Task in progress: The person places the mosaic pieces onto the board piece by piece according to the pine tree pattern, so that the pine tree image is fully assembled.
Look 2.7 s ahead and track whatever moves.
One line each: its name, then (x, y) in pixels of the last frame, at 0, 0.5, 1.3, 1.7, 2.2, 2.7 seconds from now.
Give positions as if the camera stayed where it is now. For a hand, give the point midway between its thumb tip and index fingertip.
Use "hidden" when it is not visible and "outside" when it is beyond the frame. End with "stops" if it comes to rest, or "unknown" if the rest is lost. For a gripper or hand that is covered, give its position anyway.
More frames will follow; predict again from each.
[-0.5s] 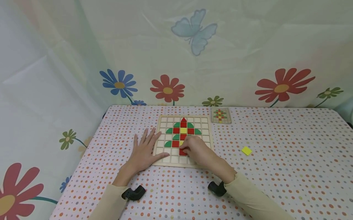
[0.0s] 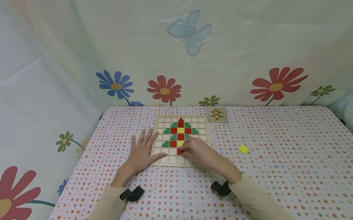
yellow square mosaic piece: (243, 149) (243, 149) (243, 149) (237, 148) (195, 149) (181, 159)
right hand: (190, 153) (228, 147) (250, 150) (243, 149) (202, 149) (188, 157)

